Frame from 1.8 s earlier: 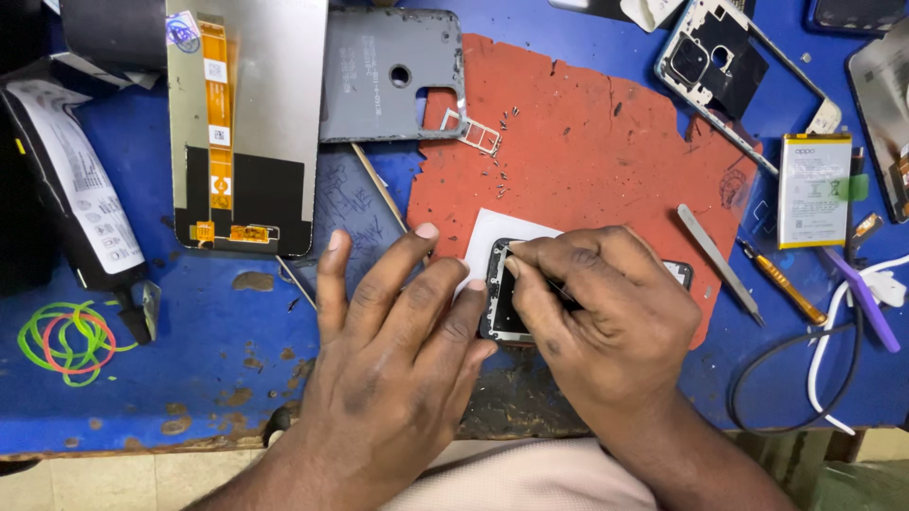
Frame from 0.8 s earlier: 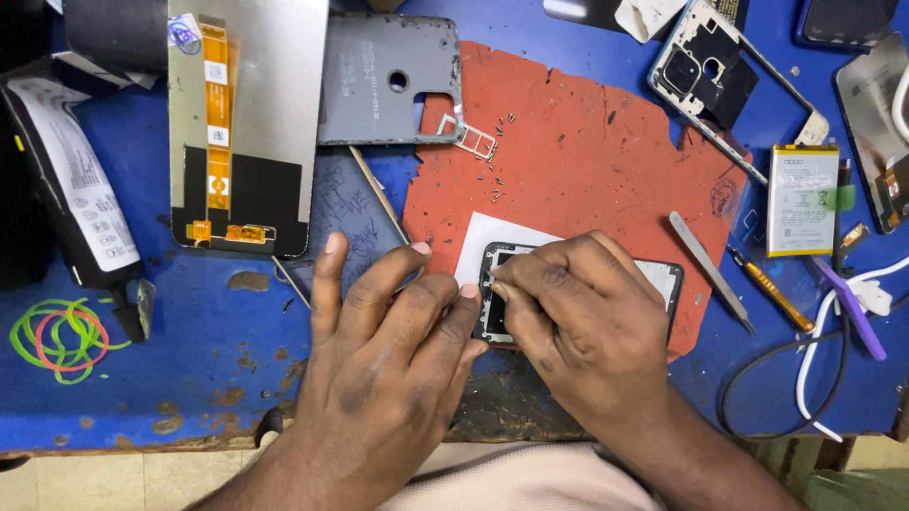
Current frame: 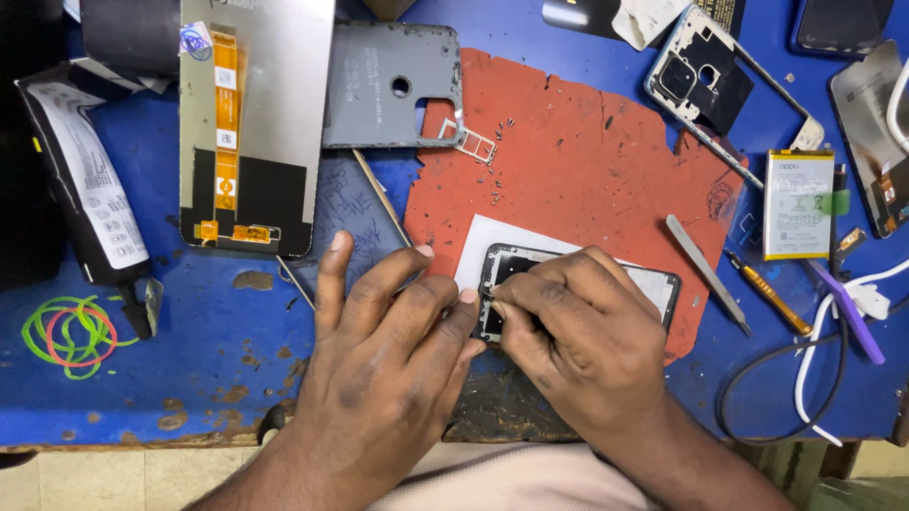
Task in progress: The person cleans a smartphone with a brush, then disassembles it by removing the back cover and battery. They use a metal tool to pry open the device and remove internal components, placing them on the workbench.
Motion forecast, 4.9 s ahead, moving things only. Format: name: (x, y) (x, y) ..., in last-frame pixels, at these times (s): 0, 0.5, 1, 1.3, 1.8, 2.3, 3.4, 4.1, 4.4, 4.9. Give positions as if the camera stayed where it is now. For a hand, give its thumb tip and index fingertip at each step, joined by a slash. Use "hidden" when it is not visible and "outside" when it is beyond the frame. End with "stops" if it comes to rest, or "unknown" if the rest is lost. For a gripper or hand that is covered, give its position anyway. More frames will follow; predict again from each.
small metal scraper blade: (490, 294) (488, 293) (488, 289) (488, 291) (486, 305) (484, 310) (482, 331) (479, 338) (487, 318) (486, 316)
right hand: (506, 305)/(511, 285) (504, 308)/(507, 285) (510, 299)/(511, 279) (506, 302)/(510, 282) (500, 318)/(502, 297) (502, 317)/(505, 299) (497, 328)/(497, 309) (497, 346)/(493, 326) (504, 331)/(503, 305) (502, 326)/(500, 300)

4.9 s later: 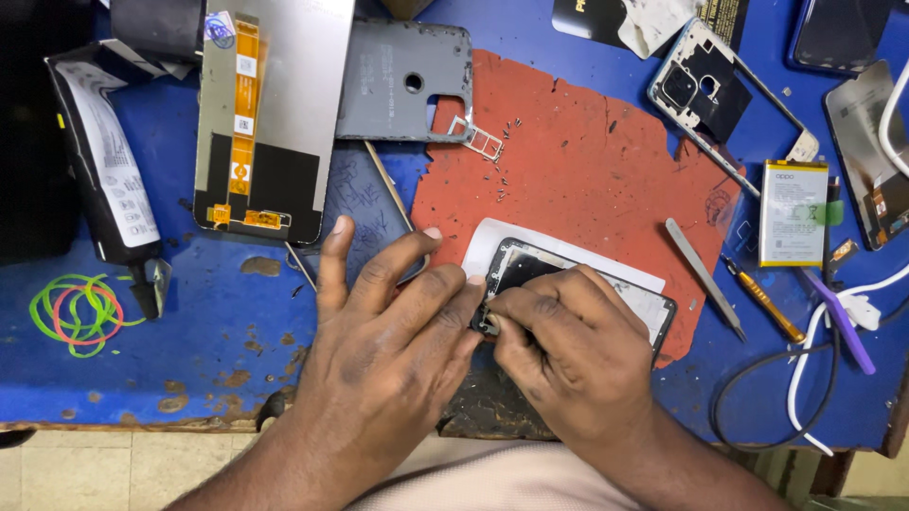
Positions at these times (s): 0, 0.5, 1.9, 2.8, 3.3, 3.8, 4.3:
smartphone chassis with black and silver plate: (572, 304) (573, 304) (581, 303) (577, 305) (570, 307) (602, 275) (592, 273)
white paper sheet: (554, 284) (554, 284) (554, 284) (564, 284) (558, 287) (573, 286) (585, 248)
small metal scraper blade: (487, 312) (479, 334) hidden hidden hidden hidden hidden
left hand: (471, 343)/(477, 287) (469, 343)/(475, 286) (468, 339)/(470, 285) (506, 292)/(494, 193) (479, 226)/(482, 213) (547, 190)/(598, 139) (577, 164)/(580, 145)
right hand: (502, 323)/(502, 296) (497, 345)/(491, 319) (495, 352)/(487, 320) (609, 328)/(621, 307) (604, 330)/(613, 311) (627, 317)/(636, 300) (663, 349)/(673, 332)

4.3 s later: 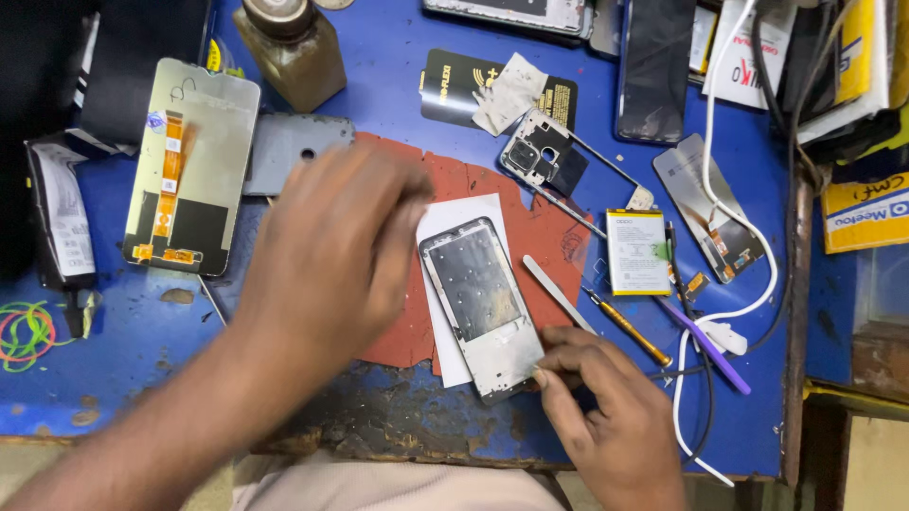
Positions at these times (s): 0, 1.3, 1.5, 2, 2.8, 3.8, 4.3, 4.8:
small metal scraper blade: hidden (443, 235) (441, 239) (443, 244) (442, 243) (440, 267) stops
left hand: (412, 211)/(412, 197) (462, 418)/(460, 330) (461, 419)/(460, 331) (458, 419)/(458, 328) (454, 417)/(457, 326) (451, 411)/(451, 322) (450, 407)/(448, 325) (449, 404)/(447, 327)
right hand: (544, 375)/(552, 359) (455, 240)/(459, 229) (455, 246)/(451, 233) (454, 250)/(452, 237) (454, 252)/(453, 237) (453, 272)/(452, 257) stops

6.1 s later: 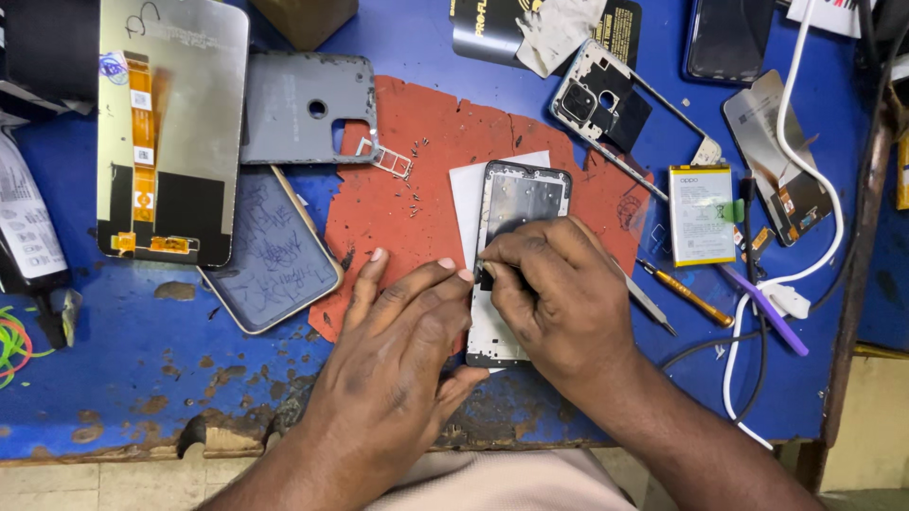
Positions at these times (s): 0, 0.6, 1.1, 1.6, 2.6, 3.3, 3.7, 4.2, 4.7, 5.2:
smartphone chassis with black and silver plate: (518, 265) (517, 265) (519, 259) (519, 258) (522, 257) (521, 258) (521, 262) (526, 264) (515, 253) (494, 232)
small metal scraper blade: (480, 261) (477, 292) (476, 313) (475, 334) (475, 336) (490, 363) (601, 290) hidden hidden hidden
metal tweezers: (632, 287) (632, 287) (632, 287) (632, 287) (632, 287) (632, 287) (632, 287) (632, 287) (652, 285) (678, 272)
white phone battery with yellow edges: (702, 214) (702, 214) (702, 214) (702, 214) (702, 214) (702, 214) (702, 214) (702, 214) (702, 214) (715, 197)
left hand: (482, 379)/(467, 312) (479, 375)/(465, 294) (479, 371)/(472, 284) (469, 370)/(474, 264) (468, 367)/(472, 263) (469, 367)/(472, 264) (456, 369)/(478, 278) (482, 311)/(462, 230) (547, 304)/(530, 179) (514, 275)/(501, 155)
right hand: (495, 267)/(496, 252) (489, 305)/(489, 283) (492, 308)/(491, 287) (485, 335)/(483, 313) (489, 337)/(490, 322) (496, 360)/(498, 344) (612, 298)/(619, 288) (586, 358)/(586, 351) (671, 304)/(656, 280) (646, 277)/(679, 243)

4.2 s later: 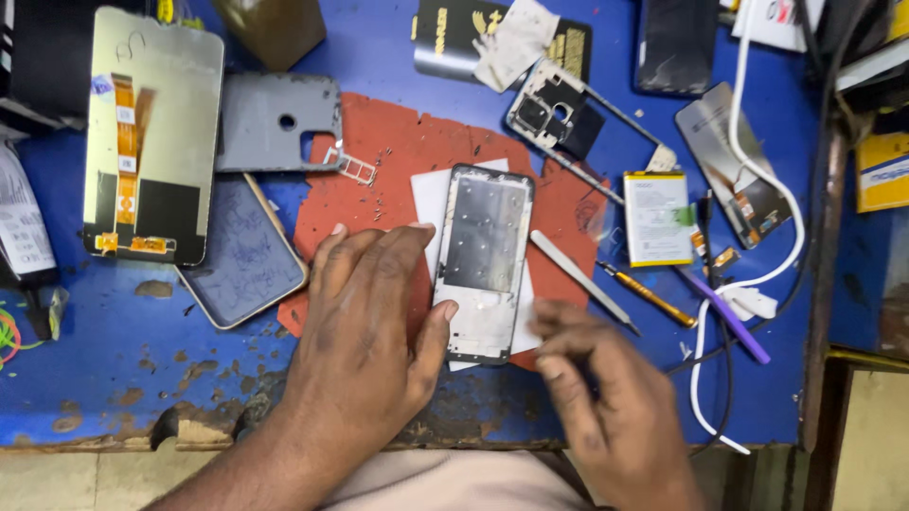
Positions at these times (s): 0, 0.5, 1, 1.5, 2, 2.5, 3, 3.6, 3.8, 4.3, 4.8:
smartphone chassis with black and silver plate: (483, 264) (475, 254) (455, 235) (464, 239) (461, 248) (486, 303) (478, 309) (479, 302) (476, 296) (484, 311) (484, 330)
white paper sheet: (476, 264) (479, 265) (470, 274) (471, 277) (489, 286) (486, 291) (479, 291) (476, 286) (473, 282) (484, 304) (489, 319)
small metal scraper blade: hidden hidden hidden hidden hidden (598, 340) (612, 271) (574, 267) (563, 266) (576, 324) (590, 317)
metal tweezers: (582, 278) (587, 276) (611, 263) (607, 279) stops
white phone battery with yellow edges: (658, 219) (658, 219) (670, 201) stops
left hand: (444, 310)/(419, 231) (510, 304)/(483, 184) (478, 277)/(456, 163) (480, 274)/(438, 148) (484, 282)/(447, 141) (500, 347)/(514, 237) (443, 372)/(477, 273) (462, 369)/(447, 292) (463, 374)/(440, 295) (453, 382)/(454, 290) (416, 397)/(398, 279)
right hand: (549, 356)/(550, 351) (631, 304)/(614, 280) (606, 279)/(635, 245) (492, 367)/(511, 297) (464, 381)/(475, 367) (611, 317)/(602, 296) (628, 271)/(646, 227) (598, 270)/(590, 255) (567, 268)/(580, 259) (585, 320)/(598, 320) (608, 320)/(623, 292)

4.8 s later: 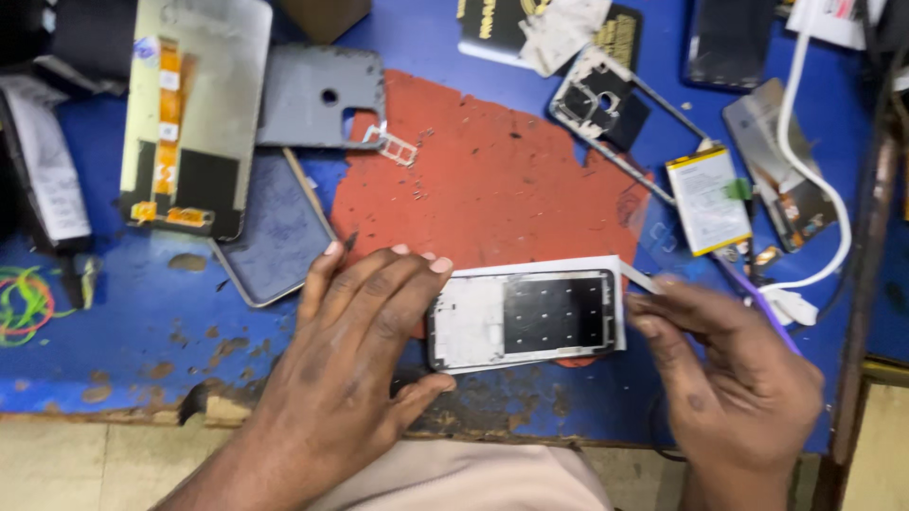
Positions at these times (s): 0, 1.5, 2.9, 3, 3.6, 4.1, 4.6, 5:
small metal scraper blade: (628, 314) (446, 292) (458, 299) (459, 304) (447, 301) (460, 306) (474, 301) (506, 301)
left hand: (446, 385)/(439, 263) (429, 378)/(437, 366) (431, 385)/(438, 369) (430, 385)/(437, 369) (426, 397)/(428, 389) (428, 390)/(438, 369) (445, 389)/(443, 361) (449, 392)/(452, 349)
right hand: (646, 317)/(664, 289) (455, 300)/(468, 290) (466, 298)/(478, 302) (466, 300)/(478, 304) (456, 303)/(468, 307) (468, 302)/(480, 309) (478, 298)/(495, 311) (509, 305)/(524, 314)

